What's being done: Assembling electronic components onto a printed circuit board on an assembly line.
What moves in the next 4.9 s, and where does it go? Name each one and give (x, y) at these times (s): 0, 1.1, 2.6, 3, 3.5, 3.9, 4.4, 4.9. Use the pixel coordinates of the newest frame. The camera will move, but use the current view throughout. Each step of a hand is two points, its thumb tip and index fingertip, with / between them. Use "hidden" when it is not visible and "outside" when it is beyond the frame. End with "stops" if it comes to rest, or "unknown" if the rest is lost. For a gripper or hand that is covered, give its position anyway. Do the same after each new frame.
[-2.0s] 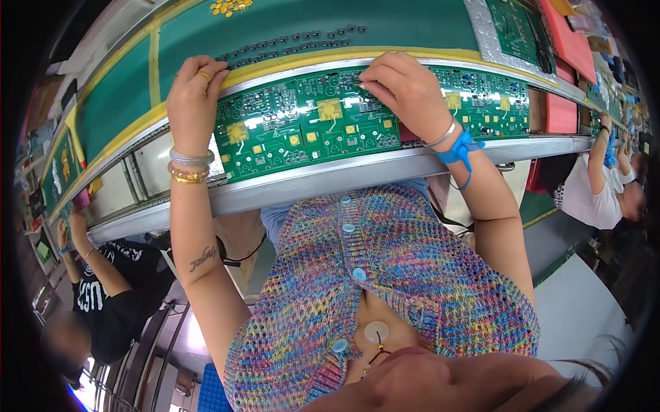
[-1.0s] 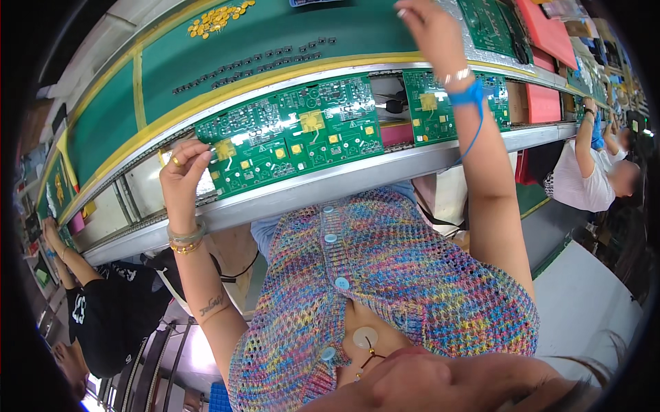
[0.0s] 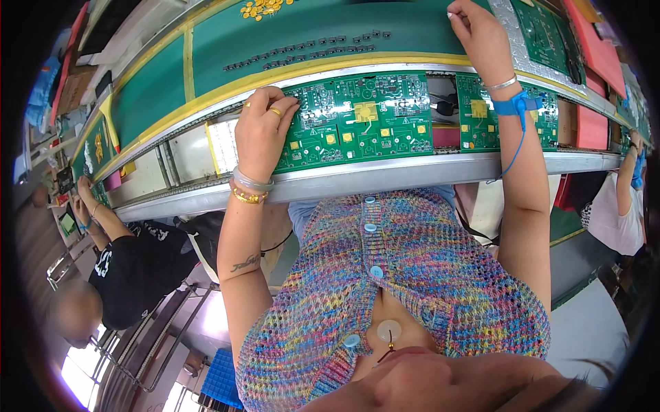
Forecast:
yellow disc capacitor: hidden (246, 16) (302, 146) (309, 153) (317, 156) (342, 161) (343, 155) (341, 155)
left hand: (296, 108)/(293, 103) (245, 16)/(244, 14) (298, 147)/(302, 145) (305, 154)/(306, 152) (313, 160)/(313, 157) (339, 167)/(332, 163) (341, 160)/(334, 160) (342, 160)/(336, 163)
right hand: (457, 16)/(459, 13) (387, 62)/(389, 59) (395, 81)/(403, 82) (391, 79)/(400, 82) (392, 71)/(405, 71) outside outside outside

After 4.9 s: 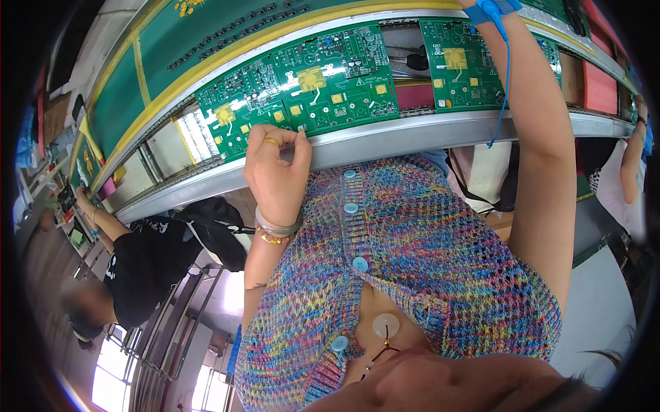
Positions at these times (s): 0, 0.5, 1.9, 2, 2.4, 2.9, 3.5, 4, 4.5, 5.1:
blue disc capacitor: hidden hidden (258, 63) (255, 65) (256, 65) (248, 71) (248, 71) (248, 71) (248, 71) hidden
yellow disc capacitor: hidden hidden (234, 168) (233, 168) (235, 160) (238, 148) stops
left hand: (303, 135)/(296, 139) (303, 129)/(297, 135) (231, 174)/(229, 166) (232, 174)/(229, 166) (235, 165)/(228, 162) (241, 155)/(234, 155) (238, 153)/(233, 156) (240, 155)/(235, 160) (235, 157)/(232, 162) (229, 154)/(224, 159)
right hand: outside outside (259, 62)/(274, 55) (255, 63)/(272, 57) (257, 62)/(273, 55) (267, 119)/(277, 100) (321, 129)/(323, 115) (324, 141)/(325, 129) (330, 141)/(332, 129) (341, 117)/(341, 103)

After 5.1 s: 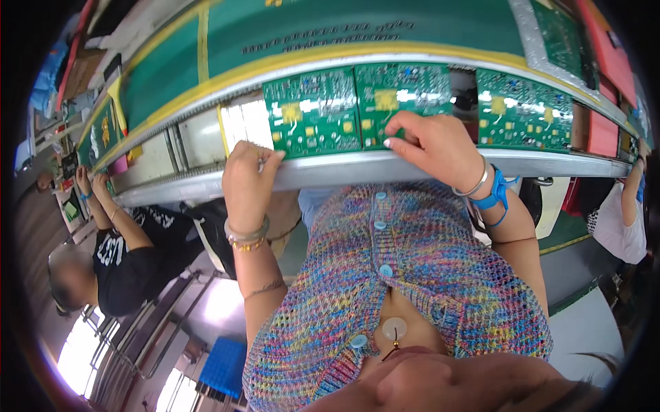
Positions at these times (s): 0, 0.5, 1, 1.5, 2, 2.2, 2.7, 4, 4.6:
black cylindrical capacitor: hidden hidden outside (454, 39) (455, 83) (471, 96) (577, 355) (448, 135) hidden
bunch of black cylindrical capacitors: hidden hidden hidden hidden hidden (360, 41) (327, 106) (380, 165) (395, 166)
left hand: (272, 155)/(266, 159) (291, 118)/(281, 120) outside outside outside (344, 28)/(366, 22) (314, 110)/(325, 91) (376, 167)/(387, 148) (390, 168)/(398, 160)
right hand: (393, 139)/(395, 127) outside outside (460, 44)/(455, 32) (461, 87)/(454, 76) (479, 100)/(470, 96) (591, 350)/(559, 363) (457, 136)/(454, 128) (446, 148)/(440, 135)

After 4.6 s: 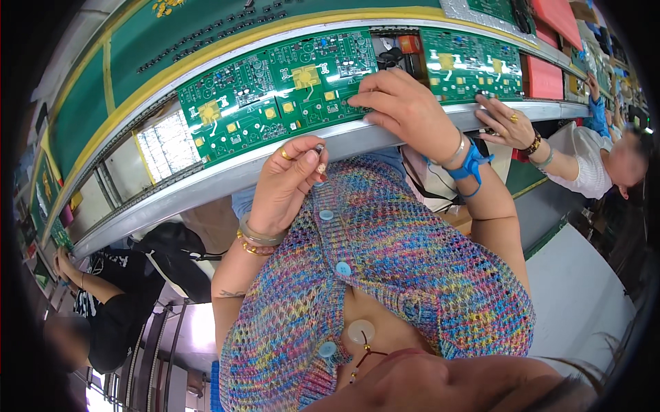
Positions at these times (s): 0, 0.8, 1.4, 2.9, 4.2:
bunch of black cylindrical capacitors: (319, 150) (331, 155) (335, 156) (293, 170) (267, 133)
left hand: (313, 154)/(321, 144) (321, 157)/(339, 146) (322, 158)/(332, 151) (290, 178)/(288, 161) (263, 140)/(255, 127)
right hand: (372, 119)/(362, 106) (390, 103)/(387, 94) (383, 109)/(383, 97) (286, 125)/(281, 116) (319, 179)/(315, 171)

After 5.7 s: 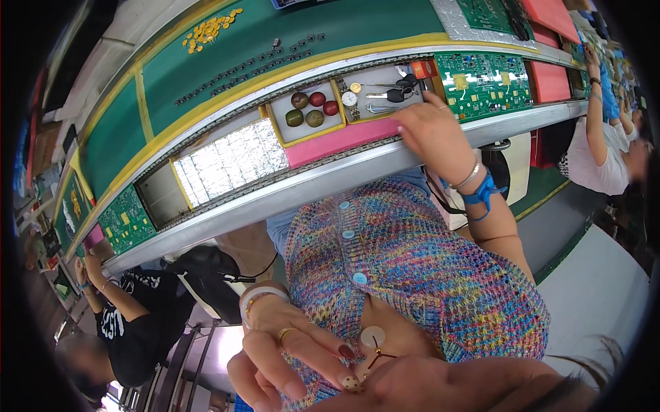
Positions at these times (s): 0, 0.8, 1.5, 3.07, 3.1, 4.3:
green circuit board panel: (126, 221) (126, 222) (137, 206) (295, 127) stops
small black component: hidden hidden hidden (208, 132) (206, 129) (215, 105)
left hand: (272, 408)/outside (112, 242)/(104, 250) (91, 243)/(80, 230) (211, 139)/(204, 138) (209, 132)/(202, 130) (216, 111)/(210, 105)
right hand: (404, 128)/(399, 118) (371, 92)/(374, 84) (401, 90)/(404, 85) (328, 40)/(326, 31) (326, 39)/(324, 32) unknown

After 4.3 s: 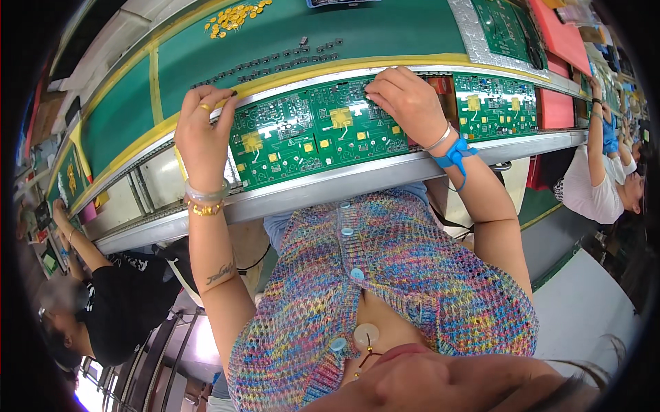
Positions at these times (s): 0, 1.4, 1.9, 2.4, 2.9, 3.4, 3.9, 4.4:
small black component: (234, 94) (271, 112) (262, 118) hidden hidden hidden hidden hidden
black cylindrical capacitor: (303, 40) (303, 40) (295, 37) (402, 62) (399, 77) (391, 121) (394, 138) (392, 143)
black cylindrical capacitor: hidden hidden hidden hidden hidden (257, 147) (275, 163) (287, 163)
left hand: (234, 100)/(229, 93) (272, 121)/(270, 114) (260, 126)/(256, 117) (354, 11)/(357, 1) (351, 21)/(359, 12) (259, 152)/(261, 143) (274, 169)/(275, 157) (284, 170)/(286, 156)

